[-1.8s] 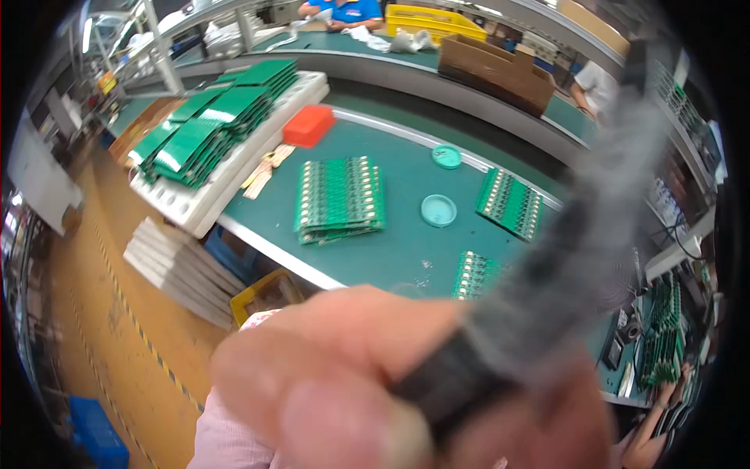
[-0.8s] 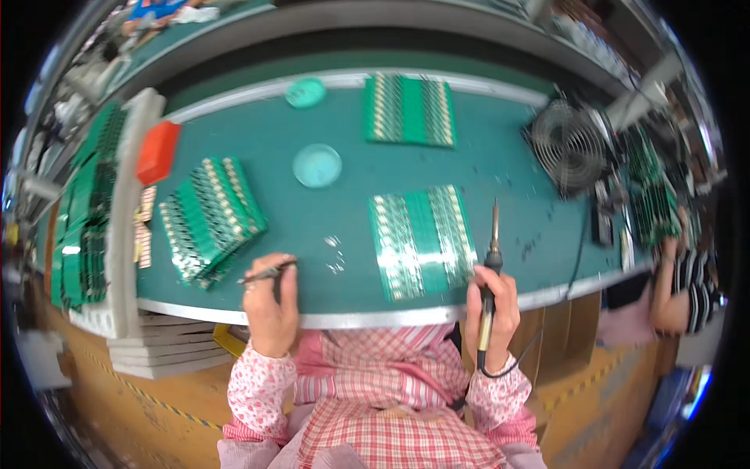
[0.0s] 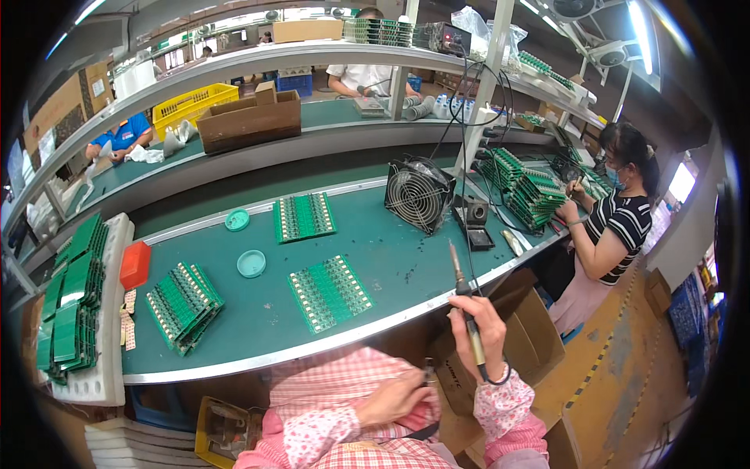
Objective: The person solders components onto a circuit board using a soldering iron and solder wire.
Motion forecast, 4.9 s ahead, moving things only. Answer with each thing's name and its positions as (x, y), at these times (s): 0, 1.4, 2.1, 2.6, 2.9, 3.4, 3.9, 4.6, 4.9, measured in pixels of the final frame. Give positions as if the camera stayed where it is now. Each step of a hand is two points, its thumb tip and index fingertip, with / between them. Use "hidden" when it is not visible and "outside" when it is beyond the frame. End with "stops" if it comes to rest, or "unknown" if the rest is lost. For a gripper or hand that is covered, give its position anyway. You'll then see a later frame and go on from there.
soldering iron: (468, 314) (366, 304) stops
metal tweezers: (427, 374) (280, 364) (246, 342) (246, 340) (248, 342) (250, 341) (281, 310) (288, 319) (291, 320)
thin solder wire: hidden (267, 363) (240, 343) (236, 344) (237, 346) (240, 346) (264, 321) (272, 327) (272, 326)
left hand: (423, 392)/(416, 385) (292, 365)/(284, 345) (259, 340)/(256, 328) (260, 339)/(255, 330) (264, 342)/(259, 332) (264, 339)/(261, 329) (294, 316)/(290, 306) (299, 320)/(297, 306) (299, 319)/(297, 306)
right hand: (459, 310)/(456, 298) (351, 322)/(350, 300) (349, 317)/(345, 297) (350, 317)/(346, 298) (350, 317)/(346, 298) (351, 317)/(345, 298) (354, 324)/(344, 305) (354, 321)/(345, 298) (353, 320)/(346, 298)

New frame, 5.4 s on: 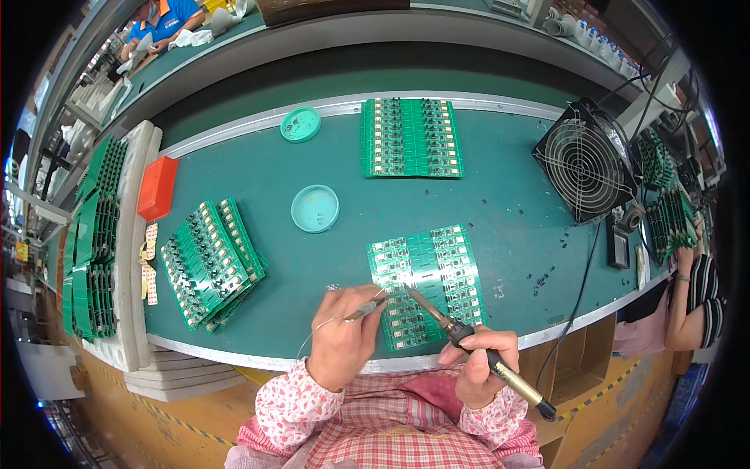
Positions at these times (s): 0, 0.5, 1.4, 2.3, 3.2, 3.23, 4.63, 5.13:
soldering iron: (478, 349) (469, 347) (464, 349) (478, 348) (466, 316) (466, 315) (464, 328) (467, 331)
metal tweezers: (366, 310) (367, 309) (368, 310) (369, 310) (299, 318) (300, 319) (360, 303) (362, 307)
thin solder wire: (334, 319) (335, 319) (336, 319) (337, 318) (278, 332) (279, 332) (333, 312) (334, 316)
left hand: (376, 306)/(379, 294) (377, 309)/(379, 293) (377, 307)/(381, 294) (378, 307)/(380, 293) (318, 320)/(314, 311) (318, 320)/(314, 311) (376, 304)/(377, 293) (375, 305)/(378, 295)
right hand: (467, 354)/(466, 339) (456, 354)/(455, 339) (438, 338)/(442, 331) (460, 341)/(463, 335) (445, 316)/(454, 297) (446, 316)/(454, 297) (445, 324)/(451, 310) (445, 332)/(456, 320)

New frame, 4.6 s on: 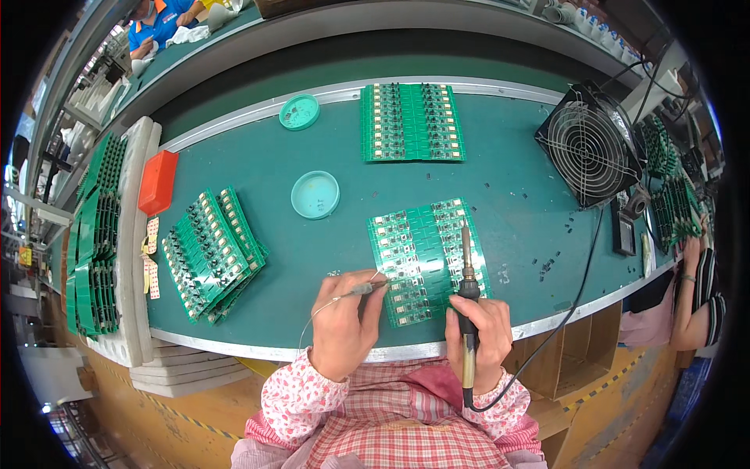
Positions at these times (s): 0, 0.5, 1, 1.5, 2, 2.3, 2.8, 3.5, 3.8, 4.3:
soldering iron: (469, 314) (472, 318) (477, 337) (470, 337) (471, 335) (468, 334) (471, 334) (477, 340) (478, 336) (452, 314)
metal tweezers: (362, 290) (364, 294) (367, 294) (370, 294) (369, 294) (370, 295) (370, 294) (370, 295) (369, 290) (381, 330)
thin solder wire: (335, 300) (336, 303) (338, 305) (339, 305) (338, 305) (338, 306) (338, 306) (338, 306) (339, 302) (335, 331)
left hand: (379, 291)/(380, 279) (378, 292)/(381, 282) (378, 293)/(382, 279) (381, 293)/(382, 278) (380, 293)/(383, 280) (381, 293)/(384, 280) (382, 293)/(384, 279) (381, 293)/(384, 280) (380, 291)/(382, 281) (383, 320)/(393, 305)
right hand: (449, 311)/(456, 296) (450, 319)/(461, 306) (455, 347)/(464, 330) (448, 344)/(456, 327) (448, 325)/(452, 319) (437, 326)/(445, 318) (440, 325)/(446, 317) (453, 329)/(457, 322) (454, 322)/(460, 315) (428, 320)/(426, 305)

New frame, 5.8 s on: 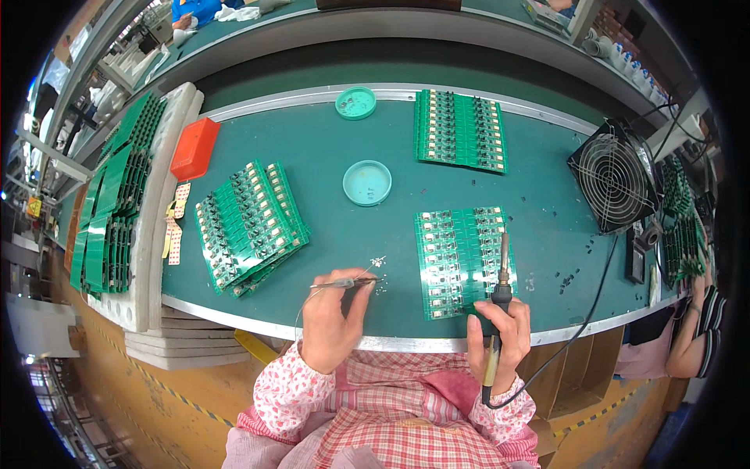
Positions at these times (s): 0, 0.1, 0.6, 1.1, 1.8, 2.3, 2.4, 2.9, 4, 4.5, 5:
soldering iron: (498, 318) (498, 317) (501, 322) (502, 328) (507, 345) (509, 350) (509, 350) (497, 344) (489, 349) (473, 359) (503, 346)
metal tweezers: (343, 283) (345, 284) (373, 293) (399, 293) (402, 298) (405, 298) (405, 297) (406, 300) (411, 300) (408, 302) (402, 300)
thin solder wire: (322, 290) (324, 289) (355, 296) (373, 293) stops
left hand: (363, 286)/(363, 279) (362, 286)/(363, 279) (390, 292)/(394, 284) (413, 295)/(420, 283) stops
right hand: (469, 317)/(479, 305) (469, 318)/(478, 304) (474, 320)/(487, 306) (484, 320)/(491, 310) (492, 342)/(497, 331) (498, 352)/(498, 341) (498, 351)/(498, 341) (479, 338)/(480, 332) (468, 337)/(468, 332) (454, 339)/(456, 332) (485, 333)/(490, 326)

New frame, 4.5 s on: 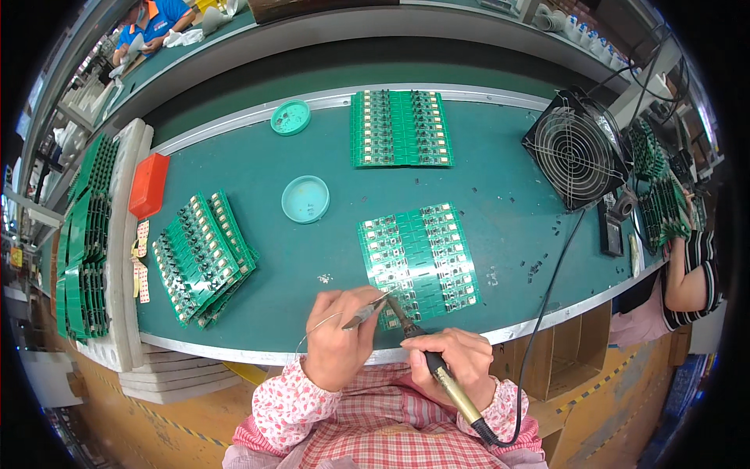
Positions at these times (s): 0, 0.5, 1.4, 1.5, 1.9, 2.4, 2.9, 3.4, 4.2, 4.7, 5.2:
soldering iron: (437, 366) (468, 348) (458, 352) (455, 357) (449, 360) (462, 328) (462, 301) (480, 319) (477, 320) (481, 331) (477, 331)
metal tweezers: (363, 314) (358, 313) (358, 314) (360, 314) (360, 317) (356, 314) (304, 309) (301, 306) (303, 304) (347, 311) (350, 316)
thin solder wire: (333, 315) (330, 314) (330, 314) (332, 314) (336, 315) (330, 314) (285, 316) (284, 312) (286, 311) (323, 317) (327, 320)
left hand: (374, 308)/(377, 295) (370, 307)/(376, 295) (371, 308)/(375, 296) (372, 308)/(376, 297) (371, 309)/(378, 297) (368, 307)/(375, 295) (326, 307)/(324, 296) (323, 306)/(321, 295) (319, 302)/(320, 293) (364, 312)/(365, 303) (366, 311)/(370, 300)
right hand: (414, 347)/(415, 340) (447, 336)/(452, 329) (428, 341)/(428, 336) (428, 344)/(427, 339) (426, 346)/(424, 341) (434, 326)/(447, 304) (436, 305)/(452, 279) (461, 310)/(467, 301) (458, 312)/(464, 302) (460, 318)/(472, 307) (453, 320)/(469, 310)

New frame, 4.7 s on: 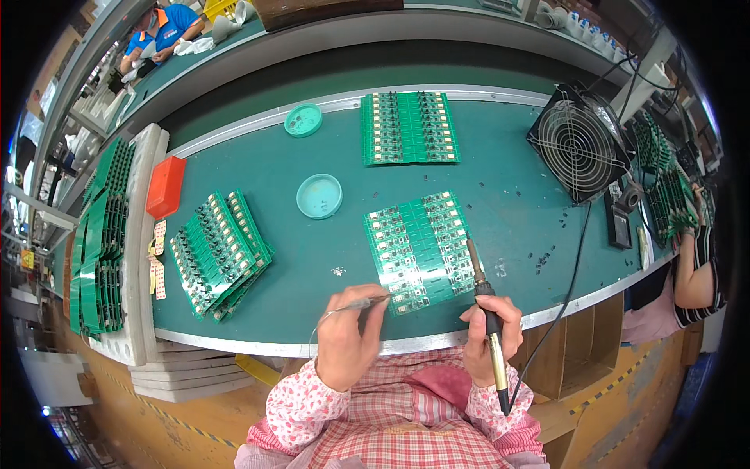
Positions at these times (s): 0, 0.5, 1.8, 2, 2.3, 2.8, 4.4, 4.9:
soldering iron: (490, 321) (486, 322) (485, 347) (483, 346) (481, 345) (473, 337) (458, 312) (465, 313)
metal tweezers: (360, 304) (362, 308) (371, 309) (371, 309) (371, 309) (374, 310) (341, 324) (319, 301)
thin solder wire: (336, 310) (340, 312) (344, 313) (344, 313) (345, 314) (345, 313) (319, 330) (300, 306)
left hand: (376, 304)/(377, 295) (378, 304)/(382, 292) (382, 305)/(386, 291) (383, 305)/(387, 291) (383, 306)/(386, 291) (383, 306)/(388, 292) (360, 320)/(357, 307) (338, 303)/(336, 291)
right hand: (469, 309)/(481, 297) (462, 311)/(478, 300) (471, 358)/(473, 338) (471, 358)/(471, 339) (467, 349)/(466, 335) (447, 329)/(449, 324) (444, 312)/(443, 292) (449, 310)/(450, 294)

